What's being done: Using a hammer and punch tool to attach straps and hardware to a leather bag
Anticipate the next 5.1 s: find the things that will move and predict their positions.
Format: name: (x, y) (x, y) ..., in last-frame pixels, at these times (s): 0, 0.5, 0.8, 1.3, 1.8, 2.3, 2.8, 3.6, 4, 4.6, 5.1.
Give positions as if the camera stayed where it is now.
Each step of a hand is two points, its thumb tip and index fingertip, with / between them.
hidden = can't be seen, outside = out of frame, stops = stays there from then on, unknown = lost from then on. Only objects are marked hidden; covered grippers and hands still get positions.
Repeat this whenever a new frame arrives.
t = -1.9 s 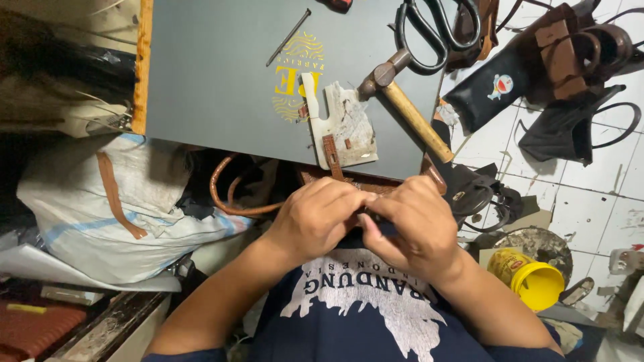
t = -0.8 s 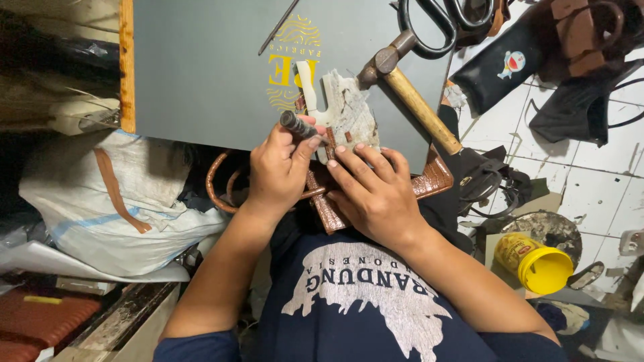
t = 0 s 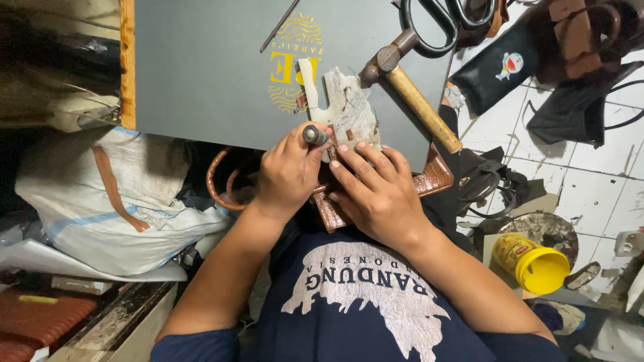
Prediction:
wooden-handled ball-peen hammer: (411, 95) (406, 89) (420, 178) (446, 187) (396, 173) (380, 177) (589, 241) (378, 88) (387, 92) stops
dark metal punch tool: (317, 137) (324, 146) (330, 146) (336, 141) (333, 147) (334, 144) (335, 141) (330, 141) (330, 126) (327, 135) (306, 109)
left hand: (330, 141)/(322, 126) (333, 145)/(327, 134) (330, 146)/(329, 137) (331, 145)/(329, 137) (331, 145)/(329, 139) (333, 146)/(327, 141) (333, 145)/(329, 136) (334, 146)/(327, 137) (338, 139)/(326, 130) (339, 141)/(337, 126) (322, 117)/(321, 107)
right hand: (335, 186)/(333, 164) (417, 118)/(430, 103) (416, 193)/(425, 189) (446, 226)/(453, 219) (403, 200)/(418, 196) (391, 209)/(411, 202) (478, 245)/(465, 229) (385, 125)/(396, 107) (333, 158)/(335, 155) (334, 162)/(334, 154) (334, 164)/(334, 153)

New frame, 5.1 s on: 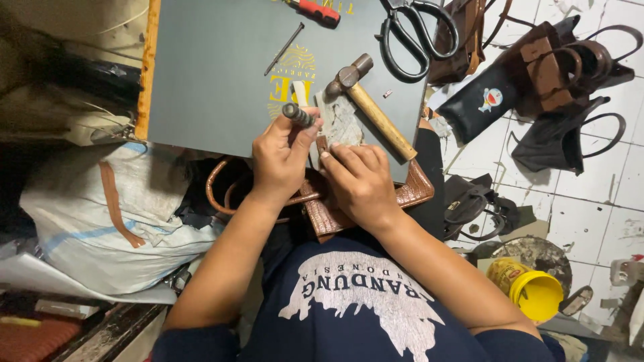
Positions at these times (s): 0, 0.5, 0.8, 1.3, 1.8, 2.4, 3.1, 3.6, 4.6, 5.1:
brown crocodile-pattern leather handbag: (347, 206) (345, 206) (344, 207) (346, 203) (341, 201) (335, 197) (338, 198) (338, 199) (339, 199) (352, 204)
dark metal punch tool: (300, 116) (301, 148) (295, 147) (306, 112) (290, 159) (290, 159) (305, 139) (307, 140) (311, 144) (320, 151)
left hand: (313, 123)/(313, 114) (313, 156)/(314, 143) (307, 152)/(309, 142) (311, 126)/(310, 120) (293, 178)/(285, 172) (296, 172)/(291, 171) (313, 145)/(317, 134) (316, 145)/(318, 135) (321, 147)/(321, 143) (325, 151)/(323, 145)
right hand: (324, 167)/(324, 156) (334, 193)/(347, 190) (328, 197)/(338, 196) (333, 192)/(341, 197) (336, 191)/(346, 198) (333, 175)/(348, 187) (330, 177)/(347, 191) (329, 176)/(347, 191) (330, 177)/(347, 189) (370, 128)/(392, 101)

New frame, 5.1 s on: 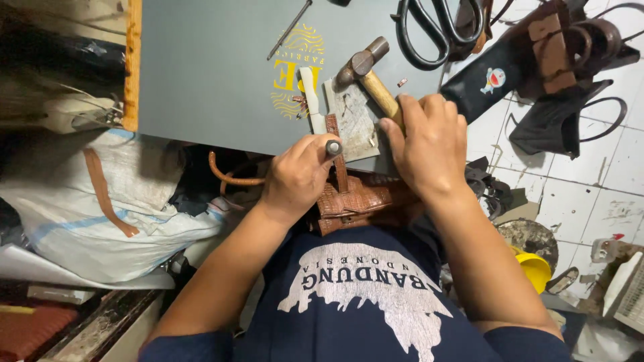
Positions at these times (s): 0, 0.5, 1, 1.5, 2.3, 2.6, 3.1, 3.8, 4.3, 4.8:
brown crocodile-pattern leather handbag: (362, 201) (362, 201) (362, 201) (362, 201) (362, 201) (362, 201) (353, 205) (359, 204) (352, 208) (348, 213)
wooden-handled ball-peen hammer: (384, 98) (435, 166) (402, 174) (439, 162) (573, 264) (413, 118) (385, 86) stops
dark metal punch tool: (332, 149) (343, 148) (337, 149) (346, 146) (345, 146) (342, 146) hidden hidden hidden hidden
right hand: (384, 122)/(408, 94) (421, 190)/(427, 181) (422, 212)/(433, 200) (444, 210)/(452, 200) (461, 245)/(470, 222) (406, 157)/(425, 148) (344, 165)/(334, 121) (344, 160)/(358, 150) (337, 153)/(344, 146) (338, 165)/(350, 161)

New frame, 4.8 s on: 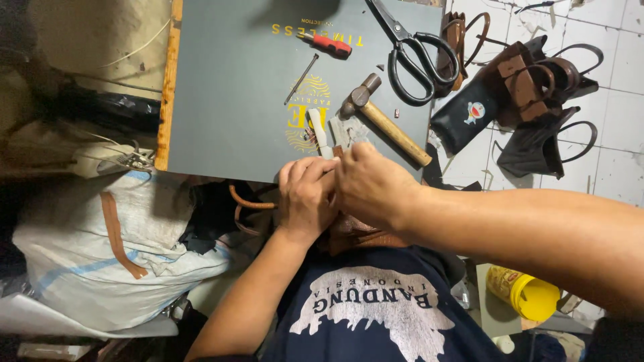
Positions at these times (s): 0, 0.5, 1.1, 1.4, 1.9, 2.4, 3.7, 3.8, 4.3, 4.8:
brown crocodile-pattern leather handbag: (362, 233) (380, 227) (381, 235) (379, 241) (358, 262) (310, 295) (341, 361) outside (357, 293) (358, 264)
dark metal punch tool: hidden (384, 43) (372, 66) stops
left hand: (344, 179)/(341, 174) (346, 186)/(345, 170) (344, 218)/(335, 204) (345, 246)/(336, 226) (308, 260)/(285, 255) (250, 295)/(235, 309) outside outside (333, 252)/(324, 235) (330, 218)/(325, 202)
right hand: (350, 191)/(359, 187) (391, 58)/(392, 43) (404, 182)/(408, 180) (407, 229)/(416, 213) (403, 237)/(404, 208) (343, 268)/(333, 247) (424, 317)/(442, 245) (412, 327)/(428, 243) (392, 252)/(398, 203) (399, 240)/(413, 180)

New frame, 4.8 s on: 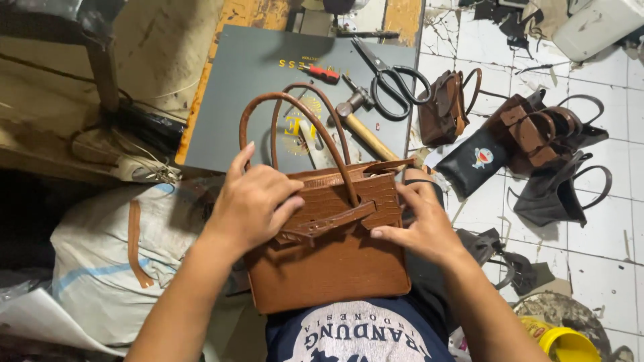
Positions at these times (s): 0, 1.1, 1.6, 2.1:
left hand: (304, 197)/(301, 183) (230, 218)/(228, 184) (201, 213)/(211, 184) (181, 210)/(189, 188)
right hand: (374, 235)/(391, 182) (379, 211)/(383, 174) (390, 121)/(389, 111) (350, 113)/(351, 104)

